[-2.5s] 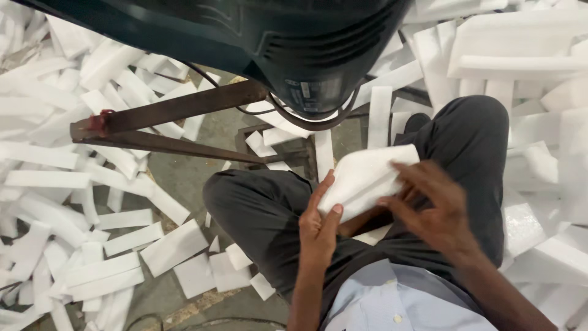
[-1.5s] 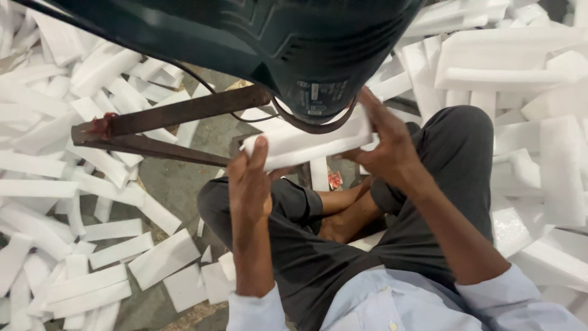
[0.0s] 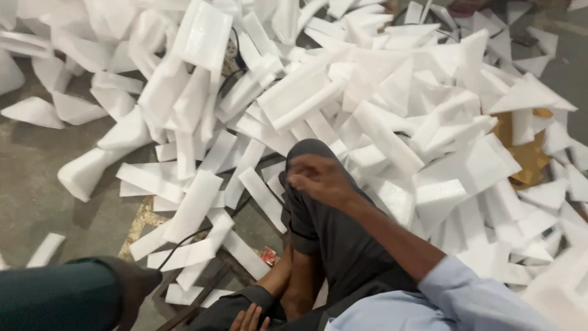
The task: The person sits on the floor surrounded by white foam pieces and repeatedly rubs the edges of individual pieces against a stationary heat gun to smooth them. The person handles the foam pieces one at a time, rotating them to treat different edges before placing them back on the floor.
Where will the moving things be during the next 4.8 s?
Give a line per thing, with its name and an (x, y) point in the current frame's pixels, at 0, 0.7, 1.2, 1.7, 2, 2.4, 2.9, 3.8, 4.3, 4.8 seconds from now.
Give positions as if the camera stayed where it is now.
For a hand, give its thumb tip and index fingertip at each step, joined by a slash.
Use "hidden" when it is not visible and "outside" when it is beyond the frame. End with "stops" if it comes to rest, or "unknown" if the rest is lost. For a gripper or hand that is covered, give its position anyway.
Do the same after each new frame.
white foam corner piece: (388, 136) (386, 126) (283, 243) (282, 265) (289, 269) (307, 255) (309, 260) (284, 245) (274, 254) (275, 257)
left hand: (228, 303)/(246, 285) (235, 318)/(251, 308) (286, 291)/(285, 273) (269, 290)/(284, 274) (270, 284)/(279, 264) (303, 270)/(278, 255) (301, 270)/(286, 255) (285, 271)/(256, 250) (277, 277)/(246, 256) (275, 278)/(248, 259)
right hand: (292, 179)/(292, 166) (406, 156)/(411, 133) (325, 269)/(308, 258) (321, 305)/(314, 299) (315, 267)/(309, 255) (315, 242)/(314, 230) (315, 254)/(312, 249) (297, 254)/(294, 250) (293, 266)/(280, 255) (291, 265)/(282, 255)

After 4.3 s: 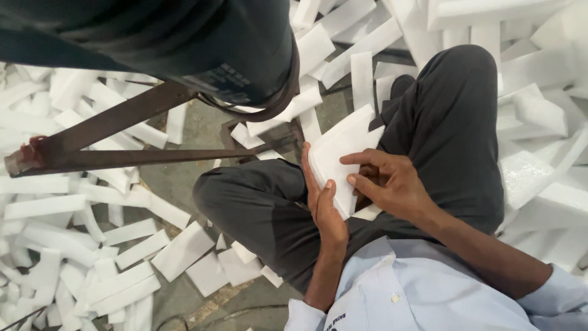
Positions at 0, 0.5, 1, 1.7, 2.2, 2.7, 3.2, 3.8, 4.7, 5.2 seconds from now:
white foam corner piece: (342, 158) (340, 161) (337, 163) (304, 123) (307, 147) (331, 153) (368, 197) (329, 127) (352, 161) (348, 176)
left hand: (331, 181)/(309, 144) (327, 181)/(308, 147) (282, 200)/(295, 154) (236, 119)/(237, 84) (258, 154)/(279, 107) (318, 166)/(302, 146) (340, 187)/(354, 173) (280, 149)/(275, 126) (304, 165)/(315, 146) (303, 173)/(316, 158)
right hand: (350, 180)/(343, 162) (348, 177)/(342, 162) (350, 176)/(343, 161) (312, 80)/(317, 77) (312, 136)/(309, 125) (336, 177)/(327, 156) (402, 182)/(382, 162) (369, 120)/(355, 105) (402, 180)/(393, 158) (395, 187)/(385, 167)

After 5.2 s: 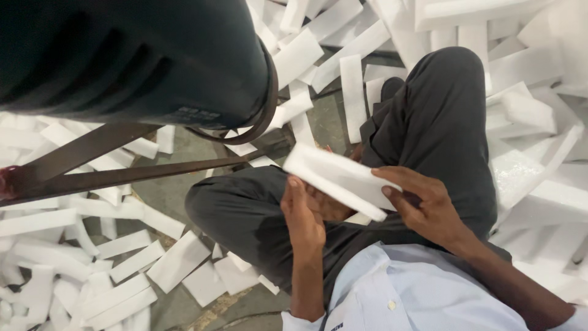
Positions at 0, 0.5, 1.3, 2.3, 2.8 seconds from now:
white foam corner piece: (338, 180) (350, 186) (358, 193) (345, 172) (342, 172)
left hand: (293, 179)/(306, 163) (319, 183)/(323, 166) (328, 183)/(334, 172) (326, 196)/(312, 166) (324, 198)/(305, 164)
right hand: (385, 190)/(375, 169) (404, 168)/(393, 154) (380, 188)/(372, 173) (361, 190)/(357, 168) (355, 190)/(351, 171)

